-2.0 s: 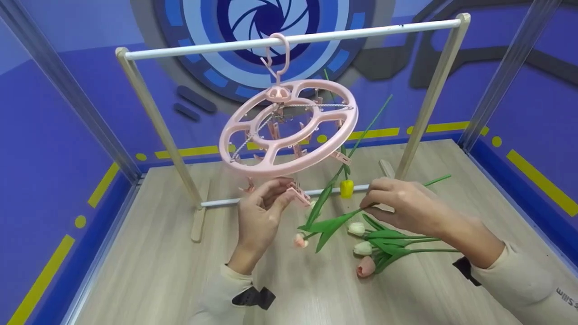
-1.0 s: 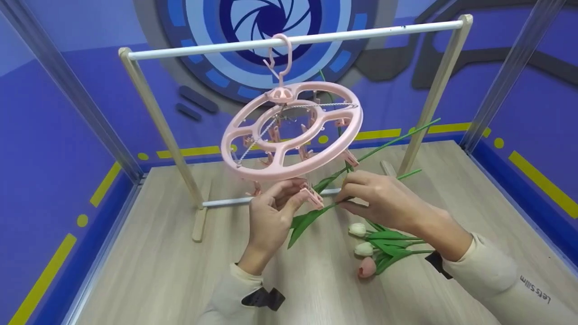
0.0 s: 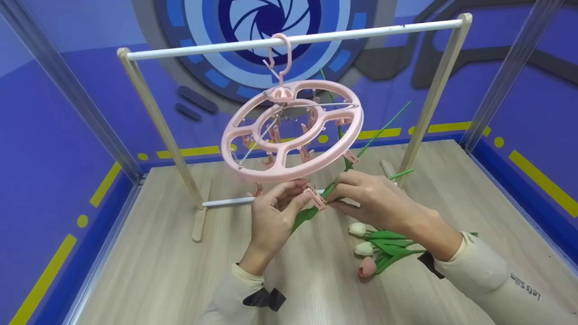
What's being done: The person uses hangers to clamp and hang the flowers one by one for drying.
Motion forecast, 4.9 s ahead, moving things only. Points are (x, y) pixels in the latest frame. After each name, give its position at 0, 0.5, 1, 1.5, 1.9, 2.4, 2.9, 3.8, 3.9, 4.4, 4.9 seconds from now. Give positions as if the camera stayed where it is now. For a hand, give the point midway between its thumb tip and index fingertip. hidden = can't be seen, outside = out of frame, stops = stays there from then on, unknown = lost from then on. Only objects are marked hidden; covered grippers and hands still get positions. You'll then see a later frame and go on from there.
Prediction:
pale pink tulip: (325, 203) (324, 205) (322, 207) (322, 208) (324, 205) (325, 206) (325, 205) (329, 197) (330, 196) (333, 184) (333, 188)
left hand: (313, 192) (312, 192) (301, 192) (271, 195) (261, 194) (271, 196) (268, 196) (278, 201) (281, 201) (288, 202) (288, 202)
right hand: (332, 210) (333, 210) (333, 210) (339, 209) (343, 208) (344, 208) (344, 207) (350, 201) (351, 200) (358, 187) (374, 194)

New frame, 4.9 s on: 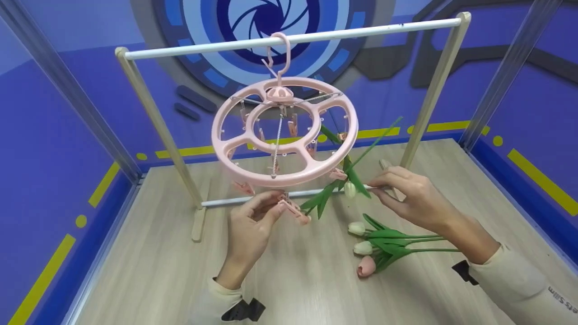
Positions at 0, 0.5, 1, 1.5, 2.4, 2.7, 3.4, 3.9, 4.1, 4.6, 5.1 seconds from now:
white tulip: (398, 236) (398, 236) (398, 236) (398, 236) (401, 235) (402, 234) (408, 228) (407, 217) (402, 219) (384, 226) (360, 226)
right hand: (374, 194) (396, 201) (412, 210) (417, 227) (420, 239) (422, 238) (428, 232) (419, 222) (416, 223) (401, 228) (378, 227)

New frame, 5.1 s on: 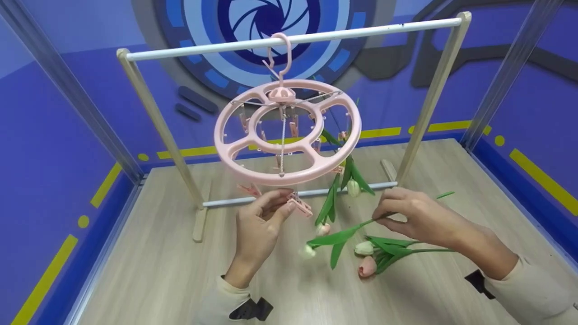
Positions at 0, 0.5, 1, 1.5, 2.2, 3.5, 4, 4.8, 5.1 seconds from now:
white tulip: (360, 226) (337, 221) (323, 219) (321, 215) (318, 214) stops
left hand: (297, 202) (301, 202) (305, 202) (307, 203) (307, 202) (251, 191) (251, 188) (260, 192) (261, 190)
right hand: (379, 227) (358, 219) (344, 217) (336, 217) (333, 215) (337, 213) stops

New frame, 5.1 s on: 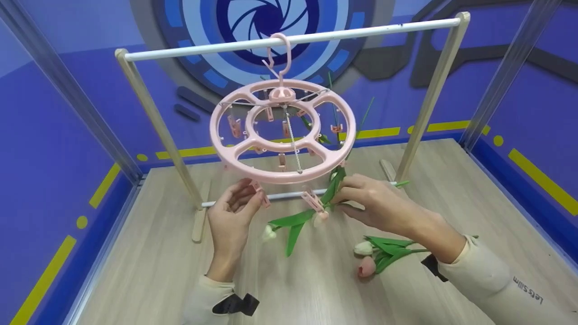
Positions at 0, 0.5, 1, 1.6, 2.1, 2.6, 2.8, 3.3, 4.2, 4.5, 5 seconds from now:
white tulip: (316, 211) (320, 203) (326, 196) stops
white tulip: (402, 243) (402, 243) (402, 243) (402, 243) (402, 243) (402, 243) (402, 243) (403, 242) (403, 240) (403, 234) (398, 223)
left hand: (260, 190) (273, 197) (280, 200) stops
right hand: (338, 212) (342, 208) (342, 204) (362, 210) (387, 211) (402, 222) (409, 229) (421, 241) (428, 243) (427, 235) (417, 226)

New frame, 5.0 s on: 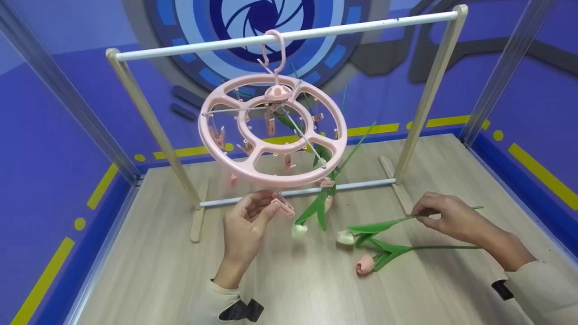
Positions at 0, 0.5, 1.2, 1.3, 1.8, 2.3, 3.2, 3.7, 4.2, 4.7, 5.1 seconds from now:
white tulip: (397, 221) (379, 224) (341, 220) (338, 219) (317, 220) (316, 214) stops
left hand: (279, 202) (285, 202) (294, 202) (296, 202) (301, 203) (304, 203) (303, 203) (296, 198) (252, 188) (256, 182) (260, 184)
right hand: (416, 223) (401, 223) (363, 217) (358, 215) (340, 215) (331, 214) (329, 214) (329, 215) (337, 213) stops

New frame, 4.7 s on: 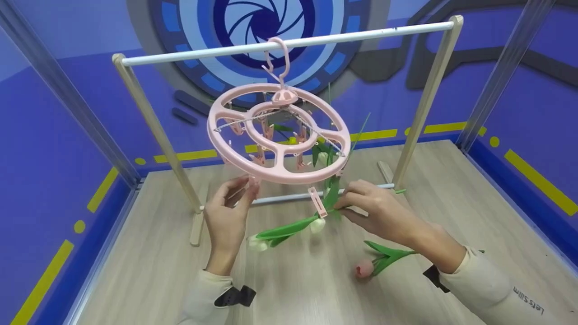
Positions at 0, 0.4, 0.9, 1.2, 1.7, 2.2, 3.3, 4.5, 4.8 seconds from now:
white tulip: (318, 216) (318, 215) (318, 216) (318, 216) (319, 212) (323, 207) (325, 195) stops
left hand: (257, 185) (260, 188) (260, 185) (261, 188) (260, 194) (271, 197) (284, 204) stops
right hand: (339, 216) (339, 216) (341, 217) (341, 217) (343, 216) (345, 213) (375, 225) (426, 255) (428, 255)

